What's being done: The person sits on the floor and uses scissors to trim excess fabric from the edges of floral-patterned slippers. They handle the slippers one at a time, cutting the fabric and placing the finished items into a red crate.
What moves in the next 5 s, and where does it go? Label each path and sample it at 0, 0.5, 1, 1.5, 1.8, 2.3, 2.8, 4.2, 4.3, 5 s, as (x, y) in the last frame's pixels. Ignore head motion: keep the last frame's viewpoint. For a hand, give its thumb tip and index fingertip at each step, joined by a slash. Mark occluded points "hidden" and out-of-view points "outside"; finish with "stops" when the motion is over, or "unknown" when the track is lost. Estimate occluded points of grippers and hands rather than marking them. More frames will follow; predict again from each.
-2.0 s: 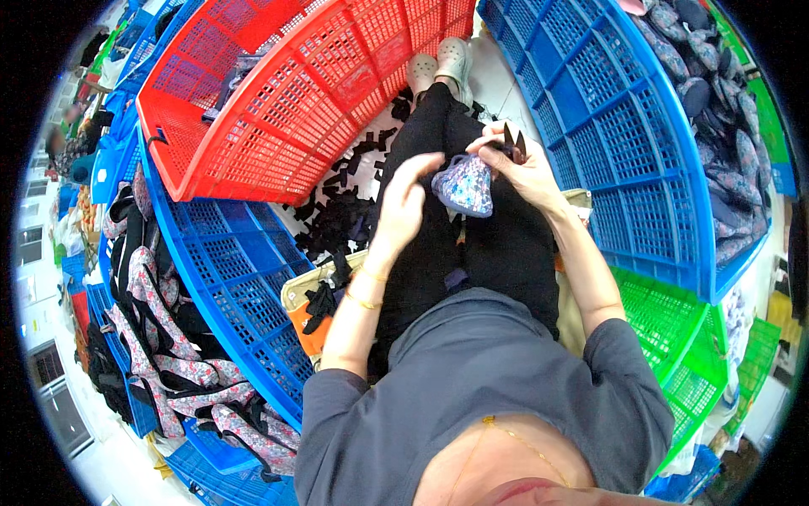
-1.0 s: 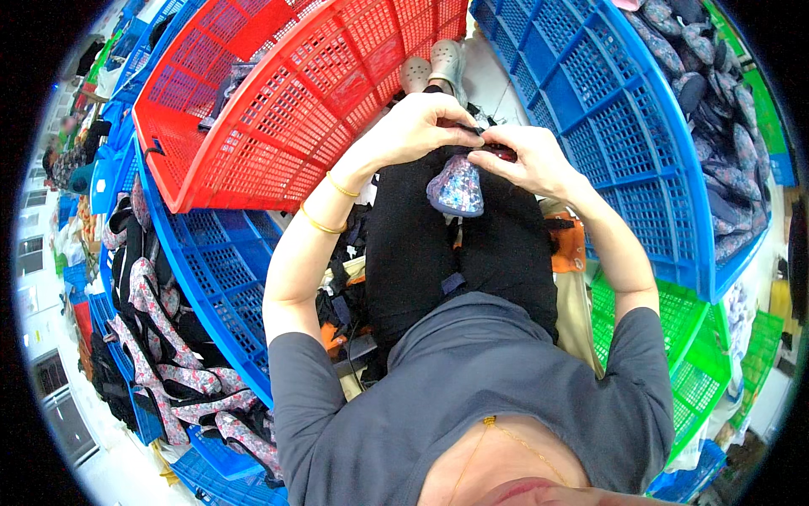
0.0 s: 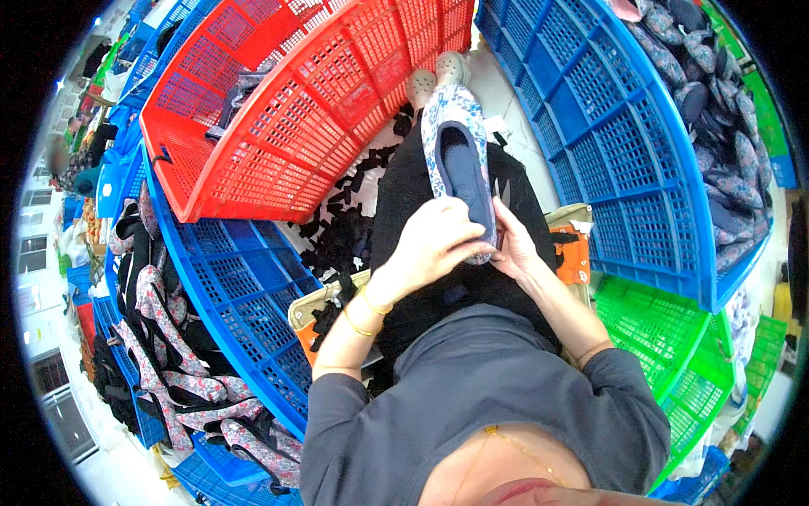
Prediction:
blue floral slipper: (458, 164) (464, 158) (449, 186) (452, 189) (447, 201) (455, 203) (452, 204) (458, 223) stops
small black scissors: (502, 196) hidden hidden hidden (486, 223) (504, 207) (491, 252) (486, 177) (487, 179) (510, 155)
left hand: (484, 253)/(475, 235) (497, 265)/(497, 249) (453, 194)/(454, 188) (427, 215)/(431, 218) (440, 224)/(440, 226) (470, 282)/(472, 282) (470, 285)/(476, 282) (447, 224)/(448, 202) (447, 224)/(448, 202) (444, 228)/(440, 201)
right hand: (497, 200)/(477, 208) (508, 191)/(468, 196) (495, 208)/(464, 212) (482, 205)/(471, 198) (468, 234)/(482, 202) (496, 222)/(512, 201) (500, 262)/(503, 243) (485, 188)/(486, 175) (483, 189)/(488, 176) (509, 162)/(509, 157)

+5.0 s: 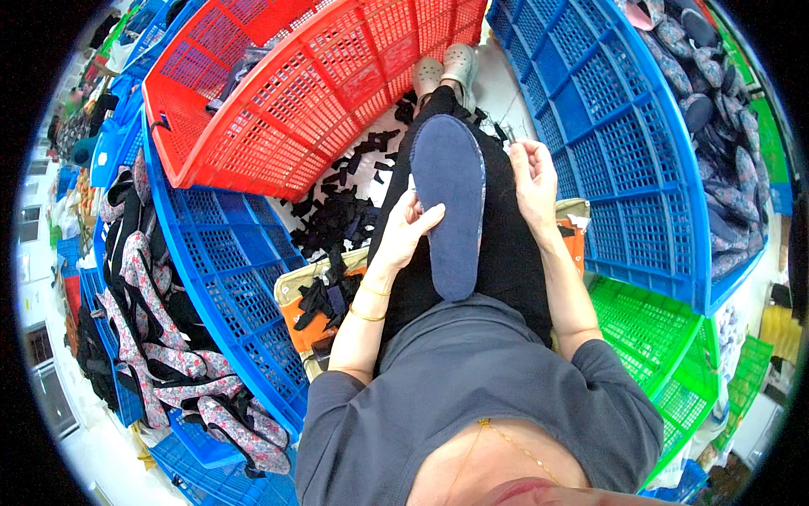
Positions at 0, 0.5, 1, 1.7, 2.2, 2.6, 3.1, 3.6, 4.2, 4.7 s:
blue floral slipper: (450, 202) (378, 101) (256, 38) hidden hidden hidden hidden hidden hidden hidden
blue floral slipper: hidden hidden hidden (604, 81) (475, 153) (458, 184) (451, 198) (458, 198) (463, 199) (466, 201)
small black scissors: (513, 142) (550, 104) hidden hidden (528, 154) (508, 181) (497, 207) (501, 203) (503, 198) (508, 173)
left hand: (442, 208)/(439, 182) (360, 99)/(353, 84) (369, 142)/(358, 128) (479, 83)/(487, 63) (461, 166)/(461, 135) (446, 209)/(449, 178) (441, 232)/(452, 209) (451, 225)/(464, 216) (455, 207)/(474, 204) (472, 185)/(475, 176)
right hand: (512, 148)/(512, 144) (549, 98)/(541, 106) (653, 70)/(662, 71) (661, 123)/(659, 118) (507, 157)/(495, 150) (479, 195)/(482, 173) (468, 220)/(479, 200) (475, 214)/(487, 192) (482, 211)/(487, 196) (505, 182)/(509, 169)

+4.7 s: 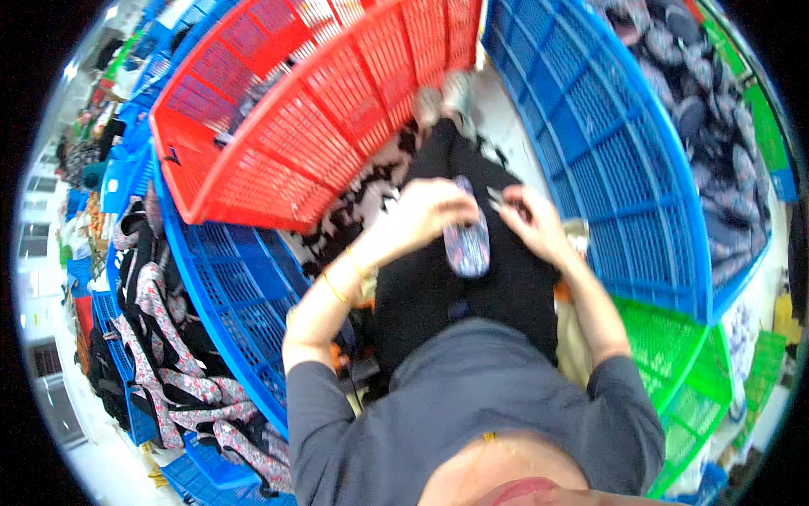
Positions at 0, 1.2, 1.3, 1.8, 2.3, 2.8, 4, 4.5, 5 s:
small black scissors: (506, 202) (494, 204) (503, 207) (501, 235) (537, 212) (491, 241) (484, 237) (493, 223) (512, 234)
left hand: (470, 218)/(473, 209) (440, 178)/(439, 170) (415, 175)/(412, 157) (455, 253)/(464, 226) (467, 241)/(462, 232) (453, 236)/(453, 231) (458, 252)/(456, 225) (458, 254)/(455, 228) (471, 263)/(473, 252)
right hand: (503, 212)/(507, 198) (490, 221)/(492, 209) (492, 228)/(496, 212) (485, 238)/(489, 237) (518, 225)/(522, 218) (483, 251)/(486, 234) (484, 248)/(484, 233) (486, 229)/(486, 223) (498, 240)/(489, 249)

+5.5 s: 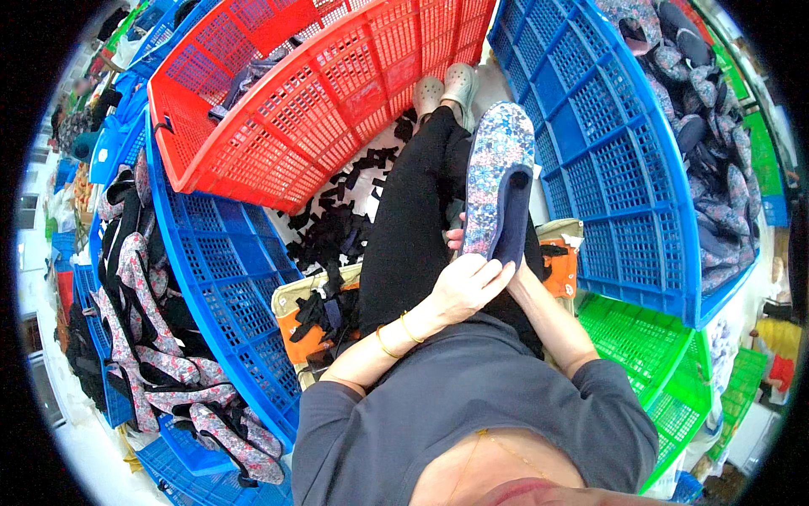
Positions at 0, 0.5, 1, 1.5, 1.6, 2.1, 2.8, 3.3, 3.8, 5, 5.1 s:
blue floral slipper: (498, 187) (486, 184) (440, 212) (439, 221) (439, 222) (441, 223) (435, 225) (437, 224) (440, 226) (412, 145) (410, 143)
small black scissors: (511, 214) (515, 201) (469, 244) (476, 196) (477, 194) (486, 172) (466, 195) (475, 182) (470, 181) (491, 209) (484, 212)
left hand: (492, 286)/(511, 266) (460, 246)/(460, 231) (432, 191)/(433, 179) (427, 201)/(435, 189) (427, 202)/(434, 190) (432, 201)/(439, 190) (422, 195)/(436, 190) (427, 192)/(439, 188) (428, 191)/(440, 188) (386, 116)/(380, 102) (385, 121)/(382, 105)
right hand: (500, 219)/(462, 220) (497, 208)/(475, 200) (444, 250)/(455, 235) (458, 199)/(462, 181) (454, 193)/(458, 187) (466, 181)/(464, 193) (457, 208)/(463, 188) (473, 190)/(470, 188) (469, 192)/(472, 183) (496, 187)/(464, 211) (486, 186)/(453, 207)

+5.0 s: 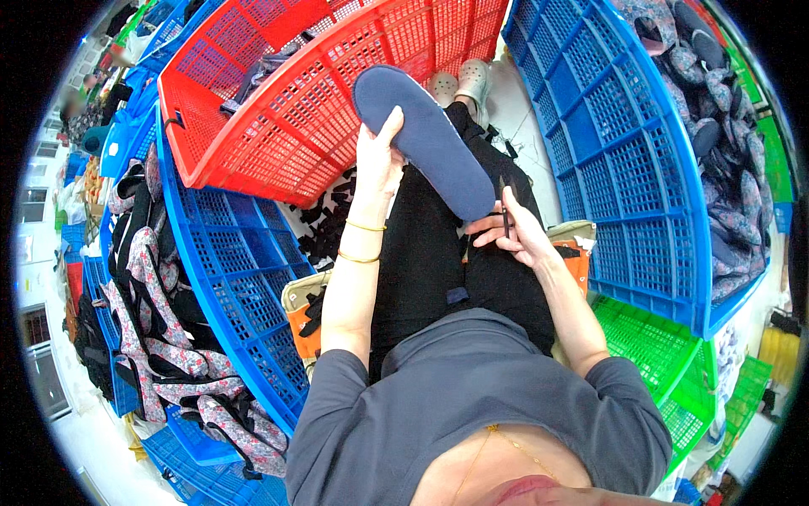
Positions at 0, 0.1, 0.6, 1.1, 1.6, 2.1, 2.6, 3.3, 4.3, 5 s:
blue floral slipper: (425, 143) (423, 141) (450, 145) (452, 181) outside hidden hidden hidden hidden hidden
blue floral slipper: hidden hidden hidden hidden hidden (711, 86) (695, 20) (473, 161) (481, 197) (474, 227)
small black scissors: (504, 209) (497, 212) (532, 198) (535, 224) (565, 194) hidden hidden (531, 194) (537, 183) (533, 209)
left hand: (399, 113)/(392, 99) (397, 119)/(395, 101) (376, 138)/(392, 115) (410, 162)/(399, 139) (239, 78)/(257, 63) (383, 164)/(377, 151) (419, 152)/(416, 138) (465, 165)/(459, 132) (465, 230)/(472, 171) (482, 224)/(486, 196)
right hand: (509, 186)/(477, 210) (500, 185)/(466, 206) (500, 205)/(514, 184) (501, 227)/(529, 206) (546, 188)/(540, 186) (713, 93)/(711, 99) (683, 41)/(682, 46) (512, 196)/(502, 195) (506, 198)/(505, 181) (496, 211)/(498, 205)

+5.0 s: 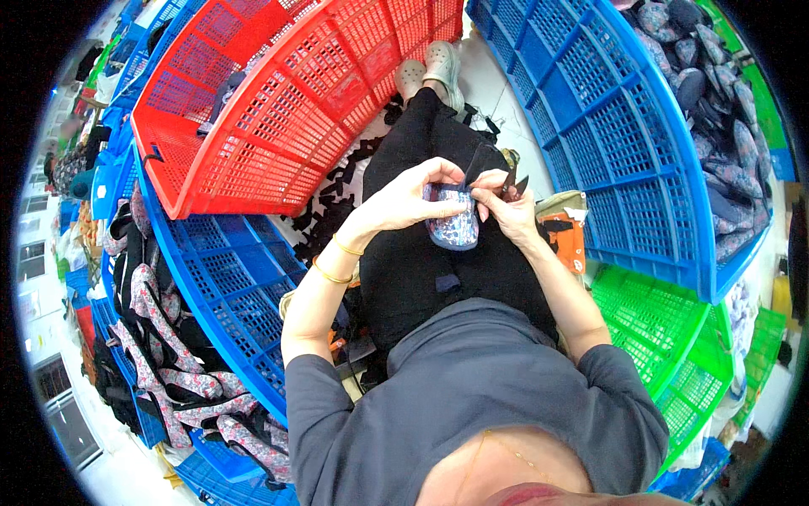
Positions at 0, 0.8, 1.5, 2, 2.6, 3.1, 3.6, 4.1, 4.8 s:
blue floral slipper: (453, 215) (446, 211) (442, 199) (443, 202) (444, 208) (448, 208) (444, 216) (447, 157) (410, 167)
small black scissors: (513, 187) (507, 171) (473, 175) (475, 170) (476, 172) (507, 176) (471, 200) (495, 218) (464, 240)
left hand: (460, 212)/(461, 181) (458, 188)/(462, 177) (450, 167)/(452, 156) (461, 167)/(465, 155) (463, 169)/(466, 156) (447, 188)/(445, 168) (454, 225)/(451, 204) (464, 245)/(474, 232) (430, 185)/(411, 157)
right hand: (475, 195)/(476, 189) (497, 184)/(495, 167) (469, 185)/(474, 171) (462, 185)/(473, 164) (465, 186)/(473, 171) (496, 179)/(494, 171) (463, 210)/(469, 198) (499, 189)/(466, 196) (449, 244)/(463, 198)

